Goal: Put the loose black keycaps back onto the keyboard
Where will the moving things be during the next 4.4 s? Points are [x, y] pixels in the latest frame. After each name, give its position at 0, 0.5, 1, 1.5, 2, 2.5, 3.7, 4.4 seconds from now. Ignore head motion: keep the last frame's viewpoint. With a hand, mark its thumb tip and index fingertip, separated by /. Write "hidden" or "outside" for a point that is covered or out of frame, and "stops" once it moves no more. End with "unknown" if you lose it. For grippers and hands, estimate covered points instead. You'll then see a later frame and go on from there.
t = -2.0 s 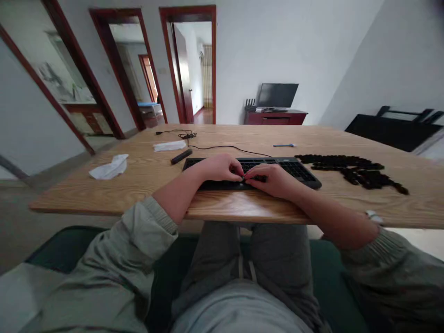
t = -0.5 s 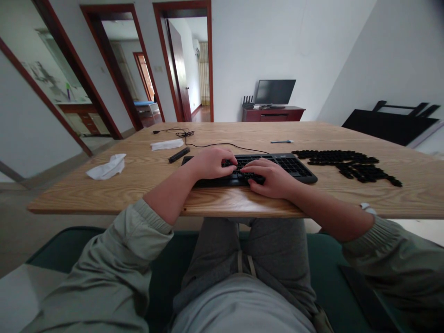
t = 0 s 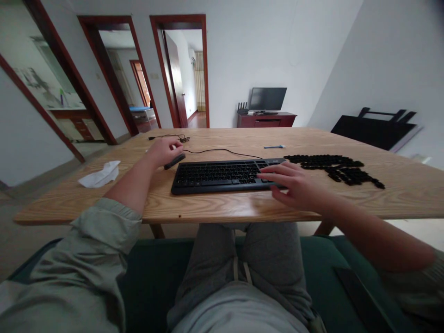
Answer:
small black keycap: hidden hidden [315, 175] [246, 170] [249, 172] [246, 173] [243, 179] [243, 180]
left hand: [185, 149]/[185, 150] [178, 154]/[177, 154] [179, 155]/[179, 155] [181, 157]/[181, 158] stops

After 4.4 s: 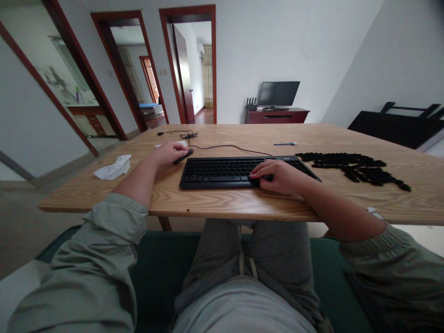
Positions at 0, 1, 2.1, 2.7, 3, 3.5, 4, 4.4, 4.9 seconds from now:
wide black keycap: hidden hidden [344, 177] [316, 170] [305, 173] [305, 172] [283, 158] [206, 156] [188, 167]
left hand: [190, 155]/[188, 156] [189, 150]/[188, 152] [188, 152]/[186, 153] [188, 151]/[187, 152] [188, 151]/[187, 152] [189, 151]/[187, 152] [197, 152]/[196, 152] [206, 165]/[209, 156] [188, 171]/[190, 166]
right hand: [261, 181]/[249, 181] [263, 182]/[252, 181] [347, 182]/[348, 181] [319, 174]/[317, 173] [307, 173]/[303, 173] [307, 175]/[303, 173] [287, 159]/[282, 158] [206, 157]/[208, 149] [190, 167]/[187, 164]

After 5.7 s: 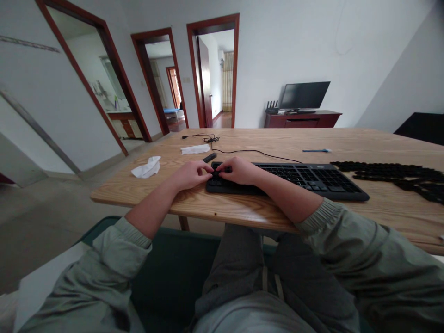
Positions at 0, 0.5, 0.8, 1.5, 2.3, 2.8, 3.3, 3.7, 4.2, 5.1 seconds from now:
black keycap: hidden hidden hidden hidden [298, 174] [331, 163] [327, 165] [350, 170] [385, 187] [395, 183]
left hand: [212, 176]/[213, 173] [216, 173]/[218, 163] [216, 176]/[220, 166] [235, 174]/[238, 164] [299, 181]/[301, 175] [334, 173]/[320, 170] [326, 175]/[332, 159] [317, 166]/[319, 154] [240, 144]/[238, 142] [216, 144]/[215, 141]
right hand: [222, 175]/[215, 174] [227, 158]/[223, 158] [285, 147]/[282, 146] [340, 147]/[335, 145] [335, 152]/[328, 152] [334, 166]/[321, 164] [335, 165]/[331, 164] [347, 176]/[346, 175] [383, 189]/[383, 191] [395, 188]/[399, 182]

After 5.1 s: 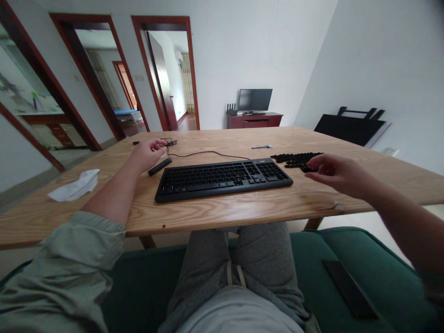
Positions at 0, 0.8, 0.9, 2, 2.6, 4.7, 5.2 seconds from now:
black keycap: [306, 169] [244, 176] [244, 176] [242, 182] [240, 182] [226, 185] [226, 185]
long black keycap: [358, 181] [358, 181] [358, 181] [358, 181] [358, 181] [353, 177] [324, 168]
left hand: [167, 150]/[167, 146] [170, 152]/[169, 151] [170, 152]/[170, 151] [170, 152]/[171, 151] [170, 154]/[172, 154] [173, 156]/[174, 156] [173, 157]/[175, 157]
right hand: [305, 173]/[309, 169] [245, 181]/[240, 177] [245, 181]/[241, 176] [246, 184]/[239, 183] [249, 189]/[234, 185] [350, 179]/[362, 181] unknown

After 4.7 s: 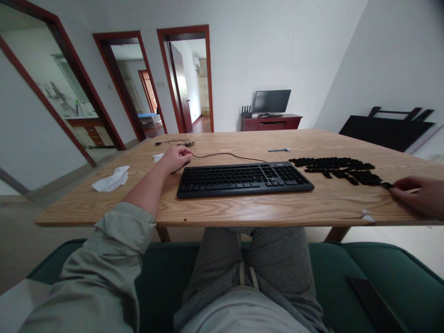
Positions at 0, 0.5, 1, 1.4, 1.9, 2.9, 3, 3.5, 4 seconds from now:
black keyboard: [244, 179] [244, 179] [244, 179] [236, 179] [230, 179] stops
long black keycap: [387, 186] [348, 173] [307, 159] [294, 163] [287, 167] [289, 184] stops
left hand: [192, 156]/[192, 156] [193, 157]/[193, 157] [198, 164]/[196, 166] [191, 164]/[189, 166] [187, 165]/[184, 167] stops

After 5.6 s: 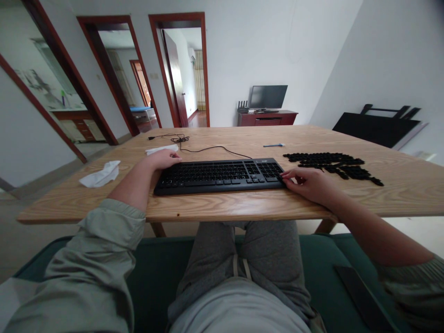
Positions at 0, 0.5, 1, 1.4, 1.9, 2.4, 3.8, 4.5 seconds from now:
black keycap: [377, 182] [377, 182] [377, 182] [377, 182] [377, 182] [377, 182] [377, 183] [279, 165]
right hand: [285, 182]/[281, 181] [284, 182]/[282, 183] [284, 182]/[280, 179] [286, 181]/[279, 180] [286, 182]/[279, 181] [286, 186]/[276, 183] [371, 185]/[382, 187] [281, 162]/[273, 160]

